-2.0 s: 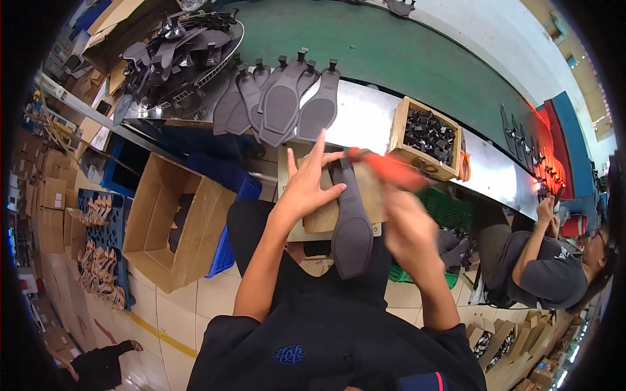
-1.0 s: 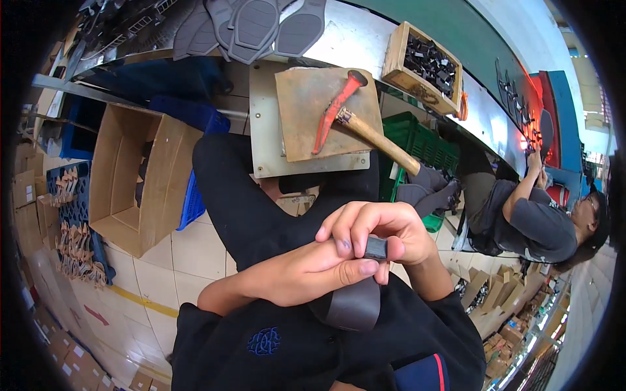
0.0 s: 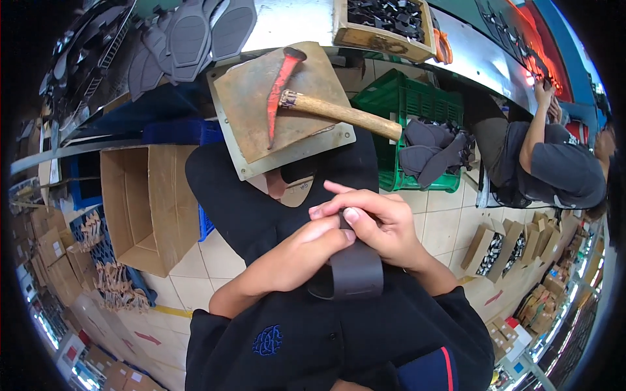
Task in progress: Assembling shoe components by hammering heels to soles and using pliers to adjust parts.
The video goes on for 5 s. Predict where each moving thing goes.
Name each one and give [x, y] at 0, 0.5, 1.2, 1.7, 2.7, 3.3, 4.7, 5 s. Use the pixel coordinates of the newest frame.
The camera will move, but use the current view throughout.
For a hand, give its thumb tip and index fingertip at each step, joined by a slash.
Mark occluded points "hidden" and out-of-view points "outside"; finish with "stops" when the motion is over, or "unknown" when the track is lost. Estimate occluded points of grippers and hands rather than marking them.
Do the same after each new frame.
red-headed hammer with wooden handle: [291, 100] [291, 100] [291, 100] [291, 100] [299, 99] [429, 162] [287, 24] [283, 52]
dark gray heeled shoe sole: [355, 269] [359, 274] [174, 16] stops
dark gray heeled shoe sole: hidden hidden [512, 38] [483, 42] [54, 225] [291, 132] [291, 133] [302, 145]
left hand: [354, 231]/[365, 237] [359, 235]/[367, 231] [109, 49]/[103, 39] unknown
right hand: [349, 216]/[327, 210] [356, 226]/[335, 214] [435, 116]/[433, 96] [464, 58]/[468, 53] [310, 124]/[328, 77] [409, 168]/[402, 173] [278, 49]/[284, 42] [282, 75]/[286, 61]

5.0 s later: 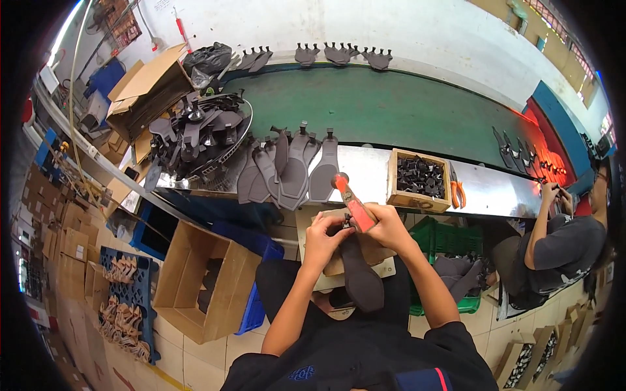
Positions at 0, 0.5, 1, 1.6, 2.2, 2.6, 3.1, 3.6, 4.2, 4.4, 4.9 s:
red-headed hammer with wooden handle: [356, 208] [340, 224] [375, 216] [370, 226] [392, 223] [384, 212] [359, 246] stops
dark gray heeled shoe sole: [358, 272] [360, 276] [359, 273] [360, 275] [358, 274] [362, 277] [371, 348] [379, 355] [368, 288] [357, 215] [322, 159]
left hand: [350, 228]/[343, 220] [347, 231]/[342, 219] [347, 234]/[346, 224] [349, 237]/[345, 219] [347, 249]/[320, 199] [355, 251]/[354, 240] [375, 317]/[372, 328] [389, 331]/[393, 344] [333, 228]/[322, 207] [226, 348]/[372, 269] [421, 364]/[422, 299]
right hand: [354, 223]/[357, 214] [353, 234]/[350, 219] [382, 250]/[384, 220] [379, 260]/[376, 227] [401, 256]/[387, 222] [400, 232]/[397, 200] [375, 296]/[356, 284] [412, 299]/[376, 320] [380, 291]/[369, 273] [367, 223]/[360, 205] [353, 195]/[362, 175]

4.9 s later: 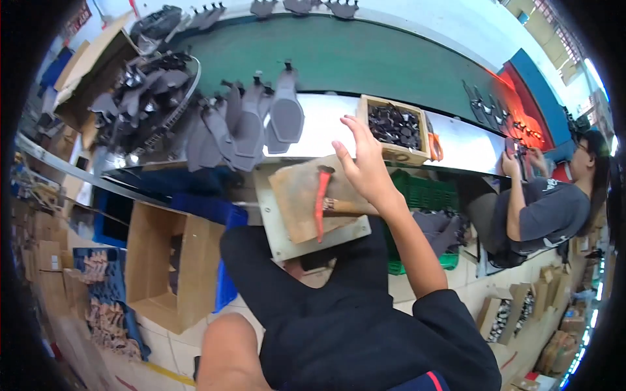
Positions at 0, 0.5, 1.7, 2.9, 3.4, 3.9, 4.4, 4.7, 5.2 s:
red-headed hammer with wooden handle: [331, 205] [331, 205] [333, 199] [444, 217] [404, 225] [441, 234] [456, 269] [465, 250] [433, 190]
dark gray heeled shoe sole: hidden hidden hidden [472, 133] [472, 133] [472, 133] [462, 126] [478, 163] [328, 151]
small black heel tip: hidden hidden hidden [429, 192] [388, 228] [417, 239] [437, 247] [446, 251] [398, 192]
left hand: outside/[466, 299] [317, 279]/[330, 298] [310, 147]/[312, 133] [432, 183]/[426, 187] [380, 221]/[378, 230] [446, 163]/[444, 149] [470, 161]/[470, 149] [466, 128]/[478, 132] [318, 122]/[317, 89]
right hand: [335, 145]/[345, 122] [409, 253]/[412, 251] [380, 222]/[387, 203] [428, 222]/[432, 200] [392, 241]/[395, 221] [427, 242]/[434, 228] [441, 273]/[444, 265] [447, 258]/[450, 253] [406, 204]/[404, 191]

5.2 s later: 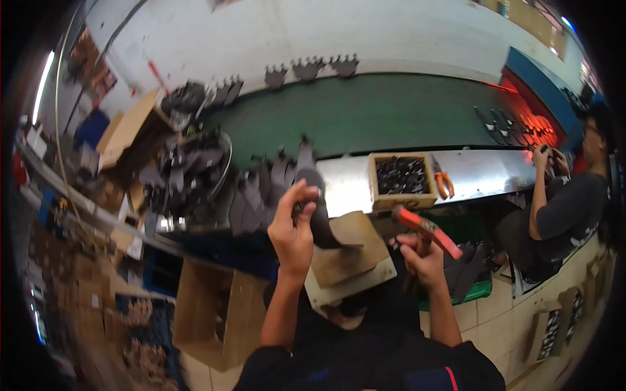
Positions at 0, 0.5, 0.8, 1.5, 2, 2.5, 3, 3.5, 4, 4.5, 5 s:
red-headed hammer with wooden handle: [425, 233] [373, 212] [353, 216] [347, 228] [373, 197] [350, 228] [377, 229] [357, 239] [343, 253] stops
dark gray heeled shoe sole: [321, 225] [362, 275] [360, 273] [356, 279] [355, 280] [356, 280] [357, 279] [358, 281] [351, 350] [344, 385] [341, 390]
small black heel tip: [394, 242] [349, 225] [338, 228] [337, 230] [336, 232] [336, 232] [337, 232] [342, 262] [349, 306] [381, 354] [380, 366]
left hand: [310, 204]/[302, 181] [342, 232]/[333, 211] [342, 234]/[337, 224] [341, 238]/[335, 226] [340, 237]/[338, 227] [339, 239]/[338, 229] [349, 252]/[314, 215] [342, 248]/[331, 226] [350, 321]/[361, 318] [367, 368]/[382, 371] [364, 379]/[378, 380]
right hand: [402, 251]/[400, 241] [356, 230]/[355, 218] [346, 229]/[343, 221] [345, 235]/[341, 227] [374, 224]/[370, 216] [357, 249]/[353, 230] [364, 255]/[358, 230] [364, 255]/[357, 236] [358, 276]/[343, 260] [385, 359]/[373, 341] [382, 366]/[369, 351]

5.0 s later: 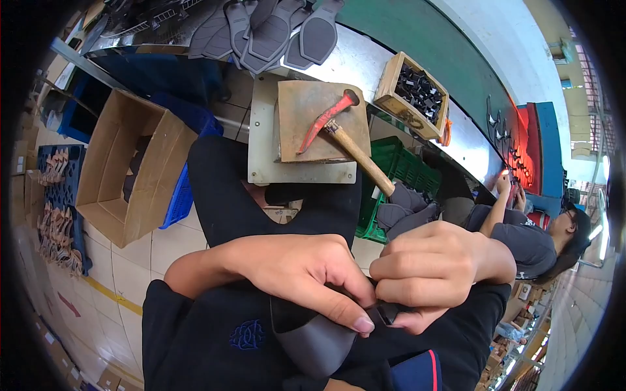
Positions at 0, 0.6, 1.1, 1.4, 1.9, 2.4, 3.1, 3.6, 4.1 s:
dark gray heeled shoe sole: [318, 342] [319, 356] [322, 354] [337, 348] [336, 327] [342, 238] [397, 198] [404, 200] [404, 200]
dark gray heeled shoe sole: hidden hidden hidden hidden hidden [533, 169] [533, 169] [533, 169] [560, 138]
small black heel tip: [385, 315] [390, 327] [390, 319] [390, 300] [372, 266] hidden hidden hidden hidden
left hand: [364, 333]/[367, 330] [355, 341]/[363, 333] [358, 337]/[359, 326] [364, 323]/[361, 313] [358, 289]/[356, 273] [360, 237]/[369, 205] [368, 217]/[371, 188] [334, 220]/[336, 204] [419, 172]/[443, 101]
right hand: [385, 315]/[379, 291] [388, 327]/[385, 303] [391, 323]/[386, 297] [393, 306]/[384, 275] [386, 291]/[368, 238] [401, 229]/[414, 208] [437, 199]/[440, 193] [474, 160]/[478, 165] [498, 131]/[508, 115]

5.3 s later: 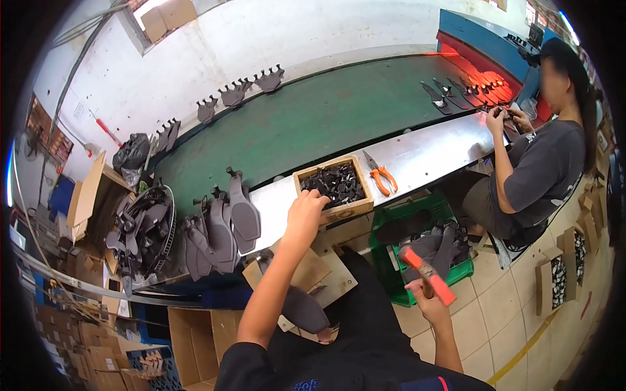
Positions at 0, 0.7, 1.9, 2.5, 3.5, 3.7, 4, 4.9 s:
red-headed hammer with wooden handle: [426, 277] [381, 236] [282, 219] [286, 237] [279, 235] [281, 251] [276, 248] [280, 262]
dark gray heeled shoe sole: [297, 305] [297, 305] [312, 298] [317, 299] [317, 297] [316, 300] stops
small black heel tip: hidden [333, 266] [278, 261] [279, 263] [277, 263] hidden hidden hidden
left hand: [318, 208]/[325, 199] [323, 274]/[322, 267] [283, 264]/[275, 258] [285, 267]/[277, 261] [285, 264]/[277, 261] [285, 266]/[276, 258] [283, 265]/[275, 254] [284, 272]/[274, 255]
right hand: [411, 286]/[409, 286] [345, 268]/[340, 253] [276, 256]/[278, 253] [284, 258]/[277, 253] [279, 257]/[277, 251] [284, 263]/[278, 255] [283, 265]/[278, 254] [298, 289]/[279, 270]

